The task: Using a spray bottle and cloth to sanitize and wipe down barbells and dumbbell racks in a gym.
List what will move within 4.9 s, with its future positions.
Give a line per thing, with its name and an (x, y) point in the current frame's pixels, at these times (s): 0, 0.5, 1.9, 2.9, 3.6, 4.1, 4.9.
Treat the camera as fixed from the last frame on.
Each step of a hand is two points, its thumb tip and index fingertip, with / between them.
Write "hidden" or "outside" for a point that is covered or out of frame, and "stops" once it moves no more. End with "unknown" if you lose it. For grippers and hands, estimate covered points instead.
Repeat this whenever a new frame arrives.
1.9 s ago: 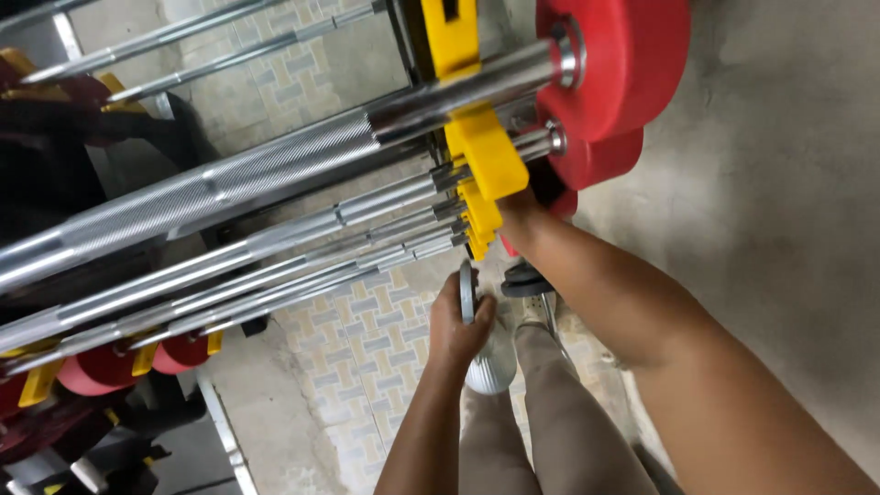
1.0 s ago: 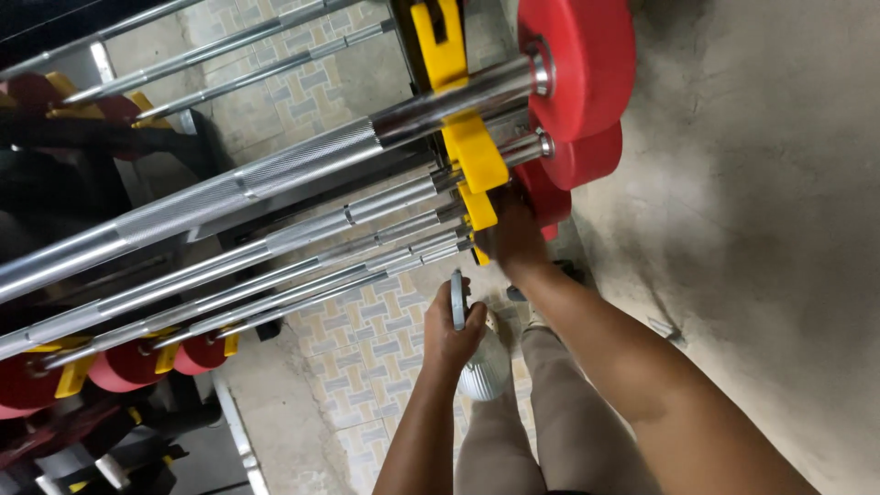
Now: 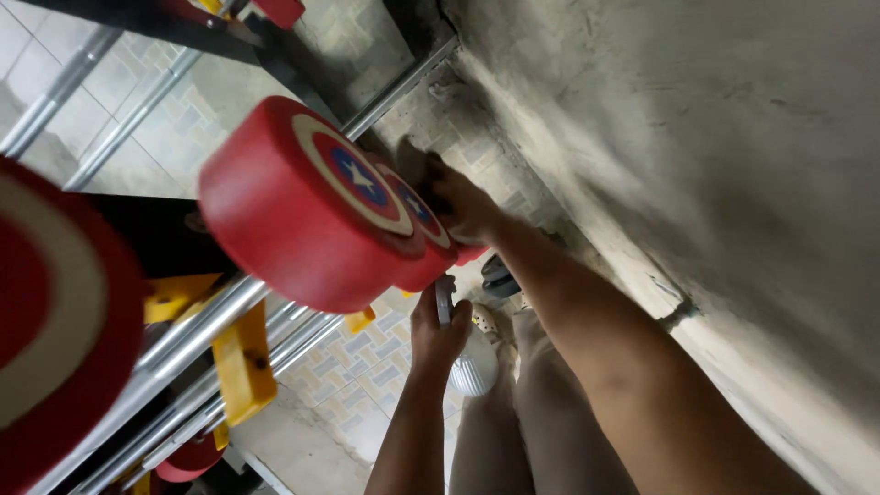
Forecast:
translucent spray bottle with grey trigger: (465, 346) (466, 350) (439, 374) (423, 378) (404, 393) (388, 393) (325, 469)
dark brown cloth: (424, 176) (458, 235) (475, 264) (401, 210) (386, 231) (381, 231) (261, 345)
left hand: (463, 304)/(448, 281) (459, 302)/(454, 281) (429, 329)/(414, 320) (406, 338)/(389, 331) (380, 361)/(369, 350) (371, 359)/(359, 352) (296, 439)/(288, 430)
right hand: (416, 215)/(405, 170) (452, 252)/(450, 215) (479, 276)/(477, 246) (405, 227)/(393, 213) (372, 248)/(341, 232) (398, 229)/(378, 223) (279, 352)/(249, 355)

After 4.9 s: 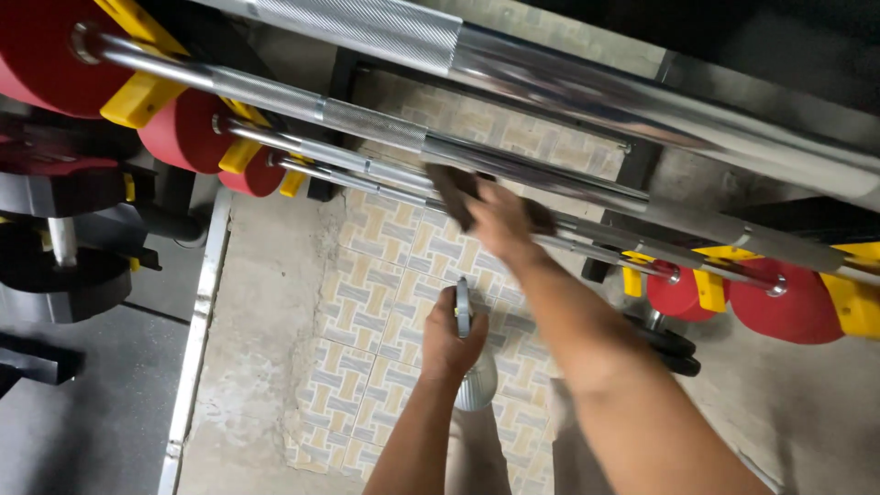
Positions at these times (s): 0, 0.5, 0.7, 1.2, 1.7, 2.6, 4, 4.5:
translucent spray bottle with grey trigger: (472, 357) (486, 363) (485, 361) (476, 359) (395, 366) (385, 343) (461, 350) (453, 305)
dark brown cloth: (478, 199) (571, 248) (532, 262) (512, 231) (386, 208) (362, 177) (536, 292) (481, 247)
left hand: (480, 312)/(467, 293) (496, 322)/(481, 300) (494, 320)/(478, 292) (472, 318)/(459, 306) (388, 327)/(375, 315) (370, 303)/(358, 292) (479, 326)/(467, 304) (468, 281)/(458, 270)
right hand: (479, 220)/(463, 194) (586, 245)/(582, 238) (560, 225)/(571, 218) (499, 247)/(522, 208) (395, 232)/(377, 202) (365, 199)/(340, 188) (539, 289)/(554, 276) (473, 265)/(469, 251)

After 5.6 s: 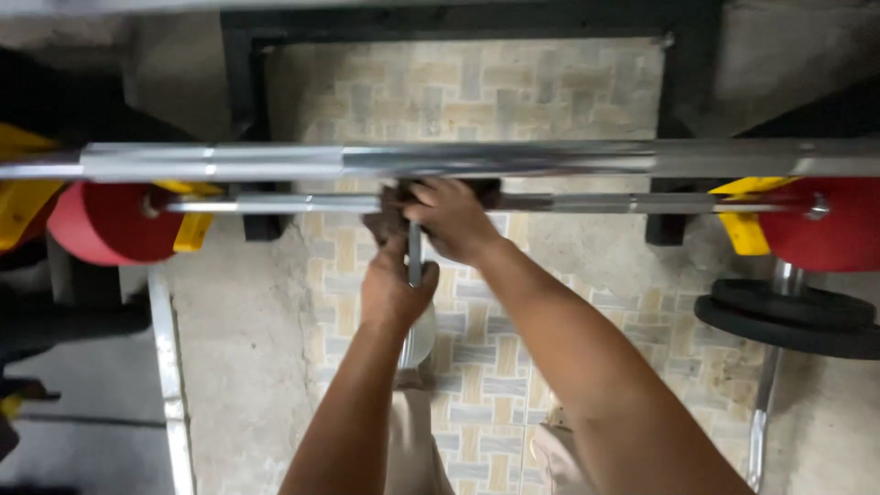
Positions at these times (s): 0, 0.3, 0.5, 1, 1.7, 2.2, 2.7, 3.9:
translucent spray bottle with grey trigger: (415, 305) (534, 309) (611, 309) (634, 316) (404, 338) (314, 368) (275, 361) (265, 388)
dark brown cloth: (419, 203) (674, 202) (730, 189) (749, 184) (454, 190) (239, 183) (219, 207) (217, 173)
left hand: (434, 265)/(417, 245) (561, 277)/(540, 253) (643, 281)/(623, 263) (665, 284)/(646, 261) (394, 288)/(369, 275) (289, 326)/(281, 312) (250, 326)/(248, 316) (241, 353)/(240, 340)
right hand: (428, 227)/(417, 216) (664, 231)/(668, 212) (696, 220)/(712, 197) (761, 197)/(781, 176) (463, 217)/(443, 203) (240, 215)/(212, 196) (247, 226)/(212, 207) (219, 182)/(231, 150)

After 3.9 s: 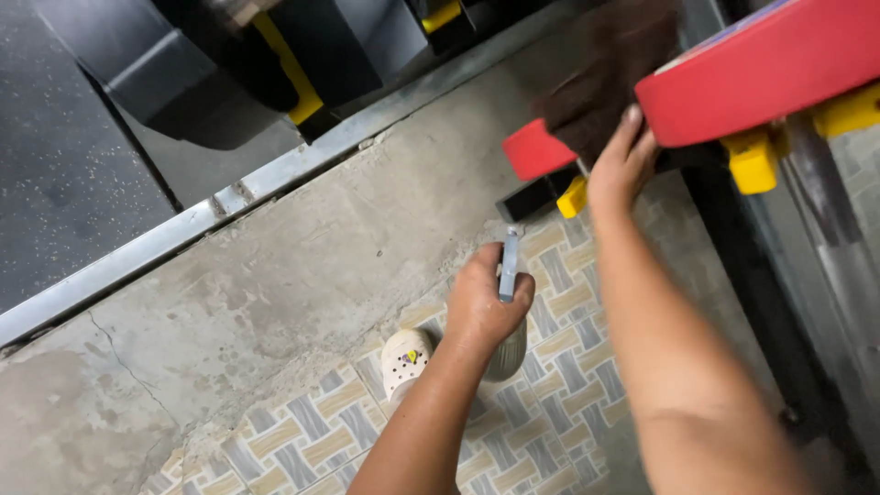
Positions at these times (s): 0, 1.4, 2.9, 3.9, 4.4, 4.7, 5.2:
translucent spray bottle with grey trigger: (506, 319) outside outside outside hidden hidden hidden
dark brown cloth: (605, 96) (642, 146) outside outside outside outside outside
left hand: (522, 276)/(507, 252) (583, 453)/(562, 389) outside outside unknown
right hand: (610, 112)/(636, 99) (606, 173)/(674, 142) outside outside outside outside (844, 96)/outside

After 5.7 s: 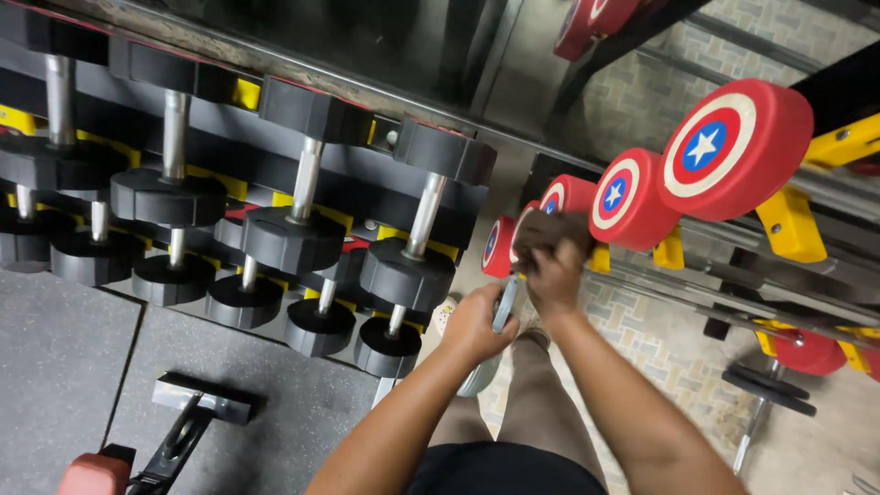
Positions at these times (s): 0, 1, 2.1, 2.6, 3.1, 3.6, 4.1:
translucent spray bottle with grey trigger: (488, 344) (503, 339) (567, 295) (559, 296) (484, 357) (485, 366) (487, 375)
dark brown cloth: (550, 238) (560, 204) (637, 137) (622, 187) (608, 211) (485, 207) (429, 207)
left hand: (515, 319)/(507, 289) (529, 311)/(520, 291) (604, 264)/(586, 229) (592, 262)/(578, 239) (513, 322)/(505, 296) (497, 328)/(483, 303) (489, 337)/(479, 312)
right hand: (529, 260)/(530, 237) (536, 218)/(546, 204) (618, 157)/(635, 138) (613, 198)/(620, 185) (587, 250)/(589, 243) (489, 245)/(498, 202) (458, 248)/(438, 223)

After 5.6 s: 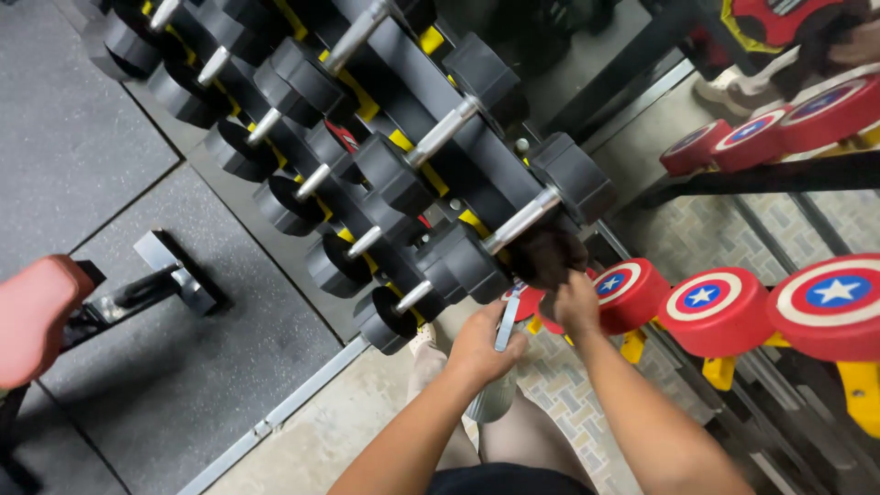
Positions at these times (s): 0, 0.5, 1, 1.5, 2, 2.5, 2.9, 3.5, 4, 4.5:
translucent spray bottle with grey trigger: (496, 363) (469, 312) (446, 259) (430, 252) (417, 235) (402, 228) (430, 225) (448, 255) (451, 253) (466, 226)
dark brown cloth: (547, 257) (547, 185) (483, 205) (429, 156) (452, 148) (477, 151) (517, 105) (510, 172) (503, 174) (542, 170)
left hand: (517, 336)/(513, 314) (493, 281)/(488, 259) (461, 231)/(457, 212) (441, 228)/(433, 210) (429, 210)/(422, 194) (417, 201)/(409, 186) (453, 199)/(447, 184) (474, 232)/(468, 219) (477, 228)/(472, 214) (495, 207)/(489, 189)
right hand: (559, 287)/(558, 271) (574, 207)/(571, 176) (482, 226)/(474, 194) (442, 177)/(432, 150) (443, 187)/(458, 164) (490, 160)/(491, 160) (557, 125)/(558, 110) (507, 179)/(549, 154) (505, 186)/(517, 177) (567, 183)/(572, 150)

